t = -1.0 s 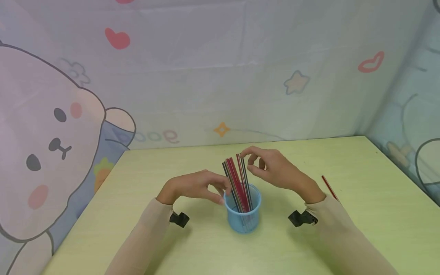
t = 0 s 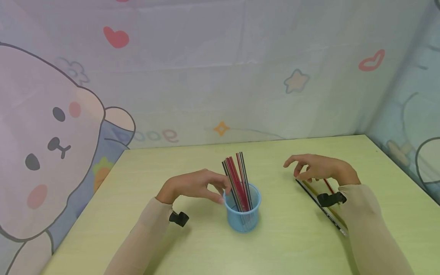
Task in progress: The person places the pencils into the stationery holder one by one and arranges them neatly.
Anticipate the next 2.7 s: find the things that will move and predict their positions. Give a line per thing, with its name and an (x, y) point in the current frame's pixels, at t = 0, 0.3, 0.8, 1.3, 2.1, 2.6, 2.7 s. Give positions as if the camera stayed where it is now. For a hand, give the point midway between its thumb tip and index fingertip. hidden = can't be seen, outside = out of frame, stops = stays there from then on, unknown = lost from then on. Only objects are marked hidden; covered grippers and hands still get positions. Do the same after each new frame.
dark blue striped pencil: (321, 207) (321, 207) (314, 204) (307, 197) (280, 156) (258, 175) (254, 182)
right hand: (284, 171) (288, 177) (286, 181) (280, 168) (288, 126) (259, 143) (252, 149)

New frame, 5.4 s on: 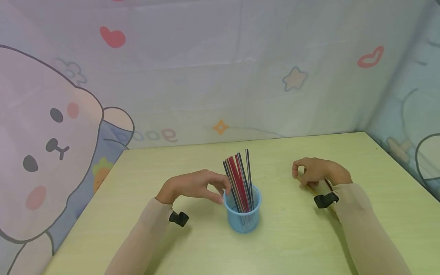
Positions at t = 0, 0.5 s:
yellow pencil: (320, 198) (305, 182)
right hand: (293, 177) (282, 156)

